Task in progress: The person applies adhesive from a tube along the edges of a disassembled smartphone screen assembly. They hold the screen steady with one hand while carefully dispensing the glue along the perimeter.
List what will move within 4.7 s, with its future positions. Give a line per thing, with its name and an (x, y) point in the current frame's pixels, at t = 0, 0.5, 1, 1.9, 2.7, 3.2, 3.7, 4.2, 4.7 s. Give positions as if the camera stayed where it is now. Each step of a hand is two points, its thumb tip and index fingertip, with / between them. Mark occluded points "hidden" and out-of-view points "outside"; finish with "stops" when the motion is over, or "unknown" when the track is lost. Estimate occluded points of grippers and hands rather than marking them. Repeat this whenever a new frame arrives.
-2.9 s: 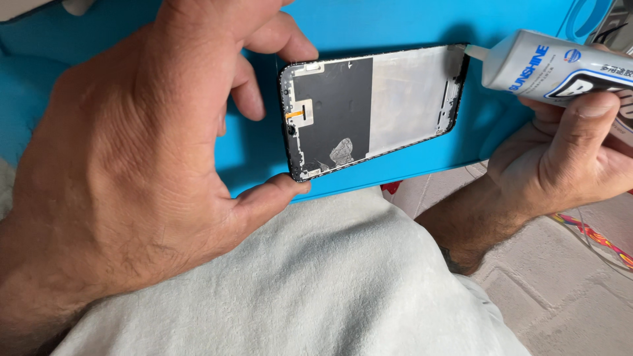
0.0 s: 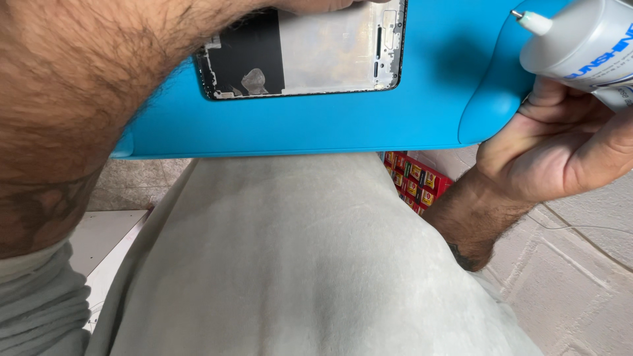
Sunshine adhesive tube: (589, 47) (593, 53) (614, 84) (297, 216) (274, 255) (411, 215) (449, 140) (369, 131) (324, 146)
small white tube cap: hidden hidden outside outside outside outside outside (147, 89) (137, 130)
right hand: (627, 127)/outside (600, 138)/outside (608, 178)/outside (298, 255)/(291, 215) (232, 279)/(250, 224) (359, 230)/(393, 182) (394, 179)/(448, 112) (348, 153)/(396, 90) (302, 176)/(347, 120)

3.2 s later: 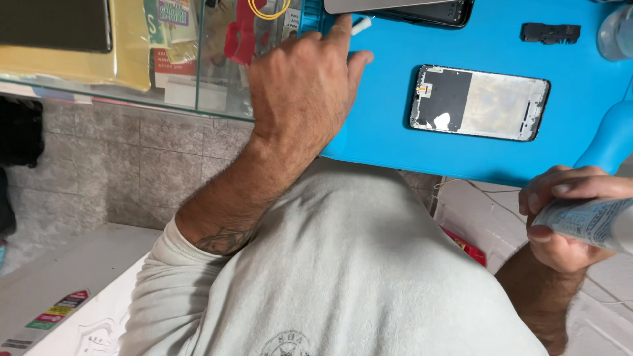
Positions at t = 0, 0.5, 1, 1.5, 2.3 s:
Sunshine adhesive tube: (589, 222) (601, 178) (542, 163) (505, 170) (496, 172)
small white tube cap: (361, 26) (380, 27) (449, 110) (464, 129) (433, 120)
left hand: (371, 67)/(341, 29) (406, 44)/(354, 43) (441, 112)/(440, 110) (463, 124)/(457, 124) (431, 129)/(431, 114)
right hand: (533, 233)/(565, 199) (542, 205)/(601, 158) (517, 178)/(573, 138) (478, 191)/(532, 153) (472, 193)/(521, 155)

